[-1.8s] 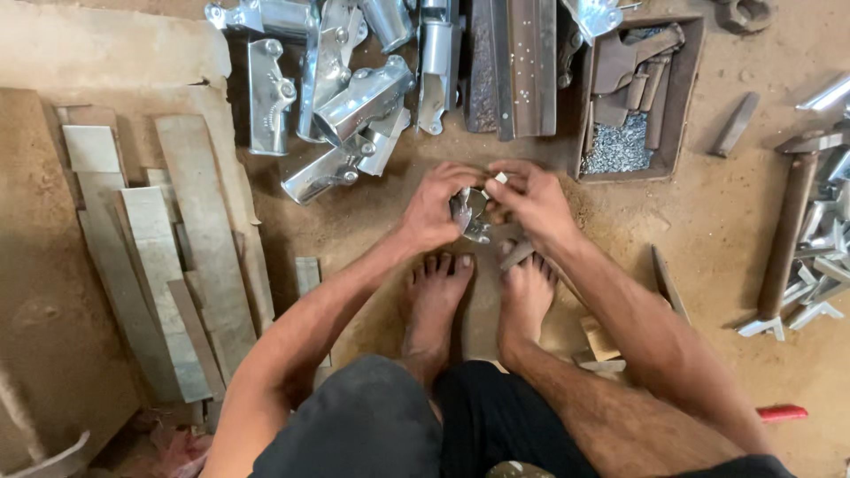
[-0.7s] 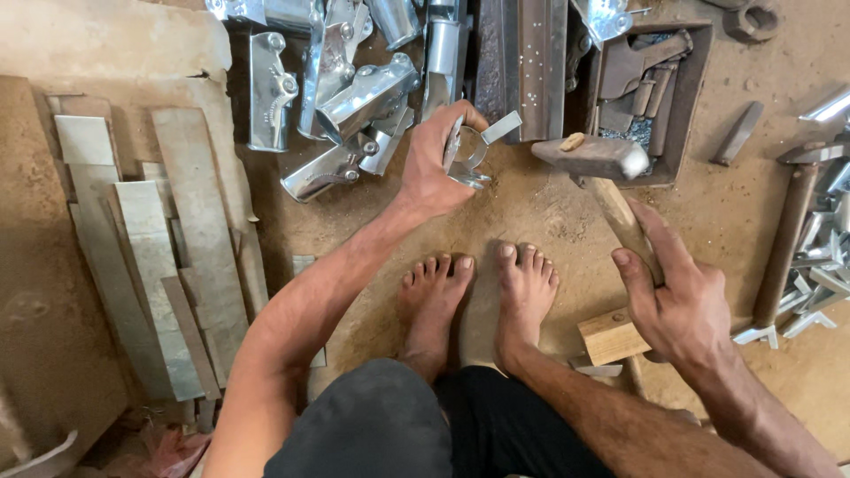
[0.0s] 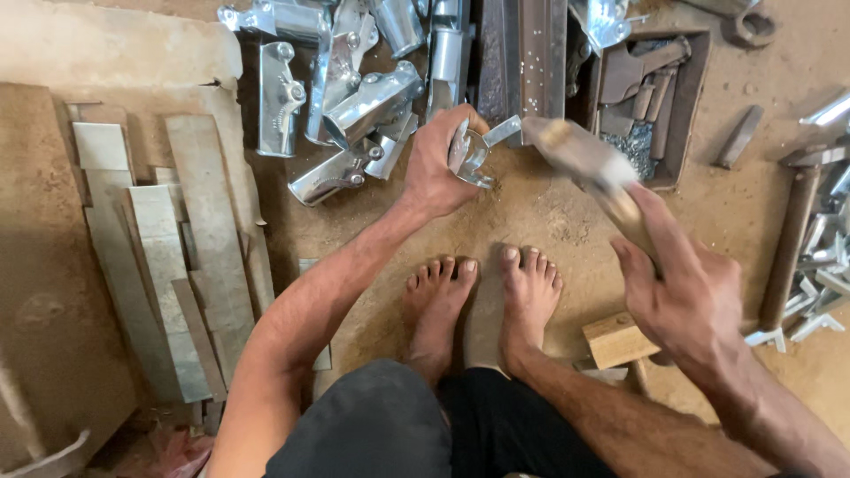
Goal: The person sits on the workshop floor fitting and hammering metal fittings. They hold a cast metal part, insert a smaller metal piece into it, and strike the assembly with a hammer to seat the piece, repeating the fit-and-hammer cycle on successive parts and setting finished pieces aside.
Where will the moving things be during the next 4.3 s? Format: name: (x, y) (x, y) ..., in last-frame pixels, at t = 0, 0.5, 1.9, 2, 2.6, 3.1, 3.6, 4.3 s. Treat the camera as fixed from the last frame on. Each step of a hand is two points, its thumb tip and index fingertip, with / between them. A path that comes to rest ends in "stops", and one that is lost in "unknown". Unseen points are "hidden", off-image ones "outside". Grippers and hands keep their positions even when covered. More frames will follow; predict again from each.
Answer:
wooden-handled metal hammer: (606, 189) (583, 177) (562, 289) (562, 289) (559, 273) (631, 216) (585, 151) (626, 182)
shiny tubular metal fitting: (470, 153) (469, 151) (441, 147) (440, 146) (464, 126) (498, 100) (497, 103) (495, 108)
left hand: (480, 170)/(475, 138) (479, 166)/(476, 135) (398, 189)/(463, 115) (393, 182)/(459, 111) (485, 162)/(485, 88) (514, 142)/(514, 73) (517, 140)/(517, 74) (513, 154)/(498, 89)
right hand: (611, 237)/(628, 183) (602, 230)/(618, 181) (618, 162)/(629, 150) (600, 158)/(612, 136) (553, 306)/(572, 282) (654, 255)/(666, 221) (638, 206)/(637, 162) (637, 226)/(645, 187)

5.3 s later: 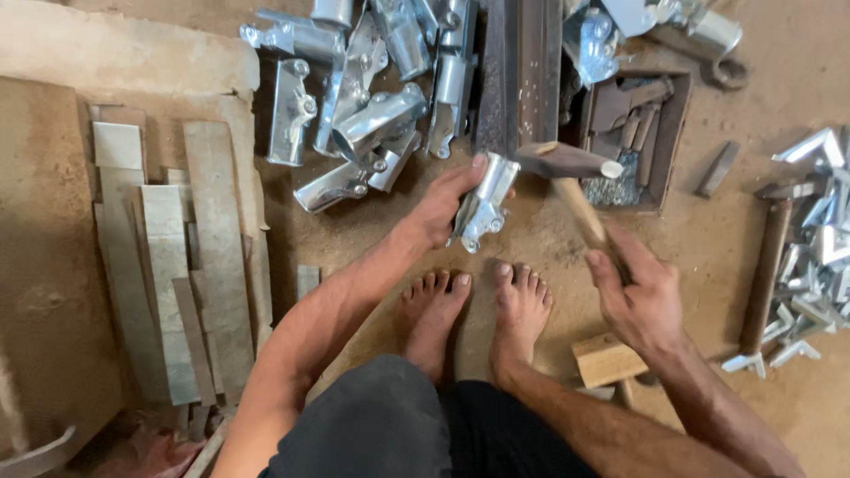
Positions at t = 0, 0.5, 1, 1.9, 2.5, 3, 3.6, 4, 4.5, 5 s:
wooden-handled metal hammer: (578, 202) (599, 294) (557, 310) (557, 310) (557, 310) (557, 310) (557, 310) (557, 310) (548, 293) (544, 284)
shiny tubular metal fitting: (486, 202) (474, 216) outside hidden hidden hidden hidden hidden hidden hidden
shiny tubular metal fitting: hidden hidden hidden (465, 264) (465, 270) (488, 266) (501, 259) (499, 253) (491, 249) (482, 218)
left hand: (480, 157)/(508, 177) (487, 172)/(489, 183) outside (458, 210)/(490, 224) (486, 265)/(479, 228) (509, 297)/(496, 221) (477, 236)/(507, 210) (490, 236)/(508, 211) (499, 254)/(505, 212) (487, 222)/(487, 180)
right hand: (591, 255)/(600, 222) (588, 299)/(608, 283) (617, 207)/(620, 193) (592, 195)/(592, 186) (508, 170)/(521, 162) (506, 260)/(504, 240) (516, 253)/(519, 242) (513, 243)/(516, 234) (509, 241)/(511, 229) (550, 302)/(562, 292)

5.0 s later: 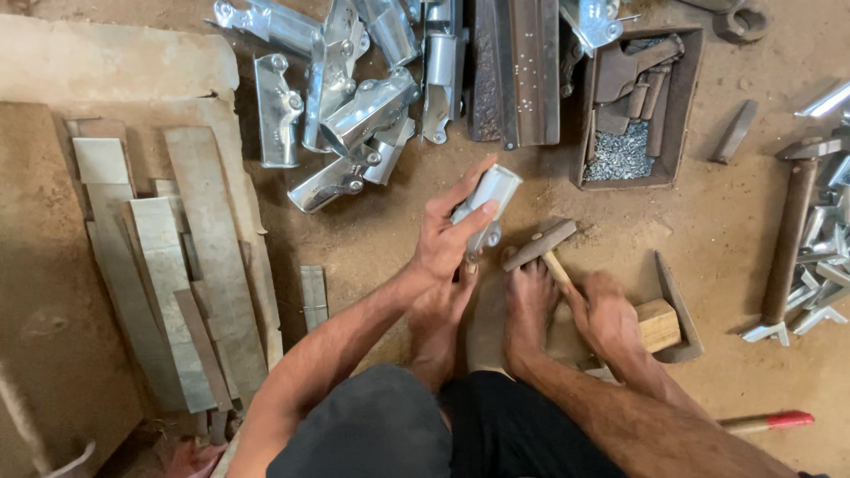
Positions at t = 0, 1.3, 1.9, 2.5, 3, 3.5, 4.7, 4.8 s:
wooden-handled metal hammer: (556, 270) (645, 293) (632, 260) (769, 391) (566, 275) (570, 288) stops
shiny tubular metal fitting: (487, 204) (491, 172) (489, 171) (492, 165) (488, 163) (465, 215) (483, 208) (482, 209)
left hand: (493, 209)/(491, 164) (498, 174)/(495, 130) (496, 170)/(494, 127) (500, 165)/(500, 120) (496, 187)/(482, 130) (468, 232)/(453, 186) (492, 216)/(490, 186) (491, 216)/(490, 187)
right hand: (564, 285)/(577, 274) (632, 264)/(638, 253) (629, 260)/(639, 243) (663, 268)/(683, 262) (596, 308)/(610, 301) (606, 166)/(613, 159) (639, 140)/(639, 134) (637, 138)/(636, 133)

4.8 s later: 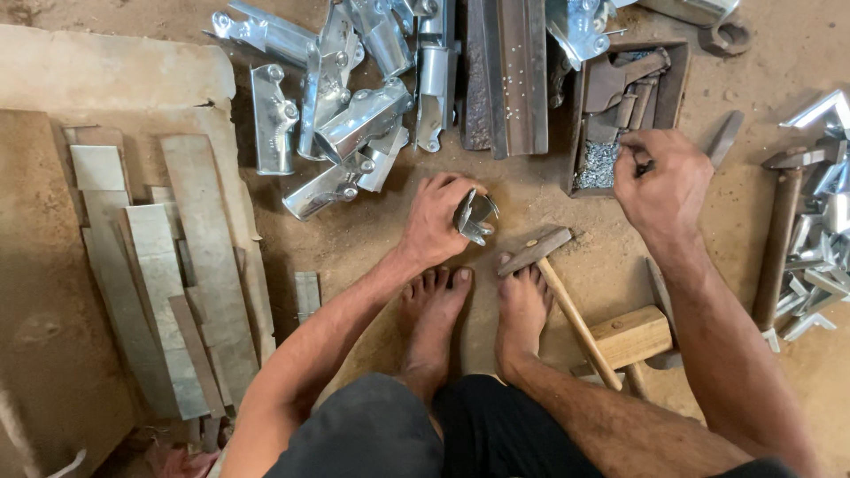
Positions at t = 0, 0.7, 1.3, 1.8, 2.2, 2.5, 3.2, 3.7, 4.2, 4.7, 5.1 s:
wooden-handled metal hammer: (558, 292) (558, 292) (558, 292) (558, 292) (566, 278) (601, 232) (596, 247) (579, 193) (567, 209) (722, 334) (559, 268)
shiny tubular metal fitting: (475, 216) (473, 220) (474, 221) (472, 229) (459, 155) (459, 173) (460, 170) stops
left hand: (484, 224)/(483, 195) (489, 234)/(485, 189) (480, 233)/(493, 180) (494, 238)/(497, 196) (475, 171)/(469, 138) (476, 190)/(470, 157) (472, 178)/(468, 153) (469, 180)/(467, 153) (468, 180)/(467, 152) (472, 178)/(470, 146) (470, 184)/(479, 150)
right hand: (626, 148)/(625, 143) (513, 174)/(517, 167) (489, 200)/(493, 181) (526, 238)/(540, 209) (586, 327)/(591, 315) (620, 288)/(634, 268) (606, 254)/(624, 207) (610, 247)/(616, 206) (602, 247)/(618, 210) (647, 239)/(631, 231) (581, 298)/(594, 280)

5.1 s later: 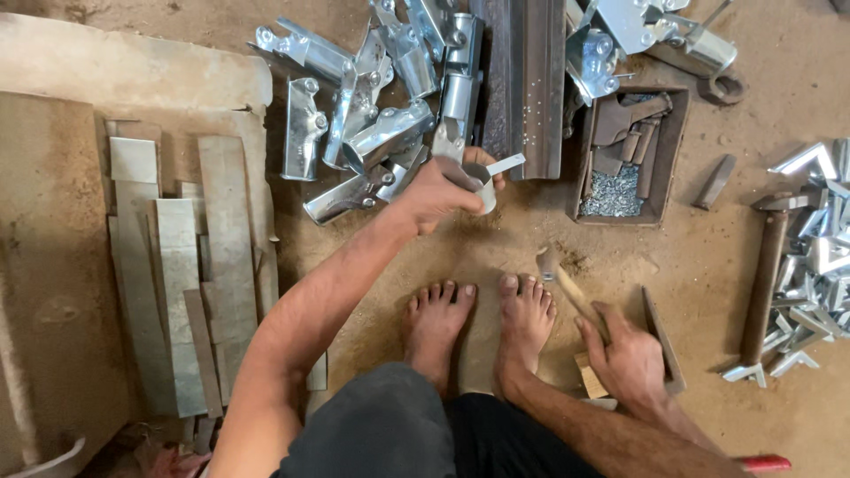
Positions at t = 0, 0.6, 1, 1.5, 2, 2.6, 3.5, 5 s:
wooden-handled metal hammer: (568, 288) (564, 313) (564, 313) (564, 313) (564, 313) (564, 313) (564, 313) hidden
shiny tubular metal fitting: hidden hidden outside (472, 267) (479, 265) (480, 275) (512, 295) (500, 267)
left hand: (482, 204)/(494, 174) outside outside (481, 235)/(502, 234) (497, 270)/(488, 206) (496, 279)/(485, 222) (486, 236)/(519, 249) (507, 269)/(513, 228)
right hand: (580, 322)/(593, 305) (589, 200)/(601, 183) (599, 200)/(607, 187) (601, 197)/(606, 183) (624, 190)/(626, 185) (514, 183)/(525, 174) (534, 287)/(534, 275) (526, 268)/(537, 237)

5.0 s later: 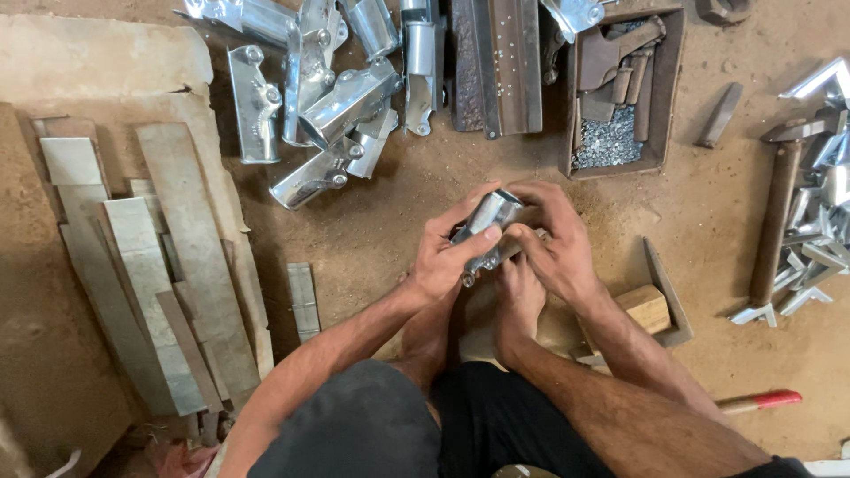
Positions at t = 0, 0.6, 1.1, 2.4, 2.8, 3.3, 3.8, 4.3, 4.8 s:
wooden-handled metal hammer: hidden (600, 257) (587, 193) (637, 217) (751, 272) (552, 271) stops
shiny tubular metal fitting: (486, 232) (479, 166) (476, 162) (475, 155) (477, 158) (445, 187) (457, 198) (471, 193) (473, 193)
left hand: (494, 234)/(496, 189) (484, 169)/(479, 123) (484, 164)/(480, 119) (487, 158)/(484, 107) (488, 158)/(485, 109) (452, 226)/(431, 172) (473, 200)/(464, 156) (473, 205)/(490, 156) (473, 203)/(490, 162)
right hand: (514, 231)/(524, 196) (613, 309)/(628, 290) (619, 251)/(627, 245) (640, 253)/(655, 244) (489, 253)/(499, 246) (623, 209)/(626, 209) (604, 144)/(610, 141) (592, 149)/(601, 144) (498, 129)/(497, 116)

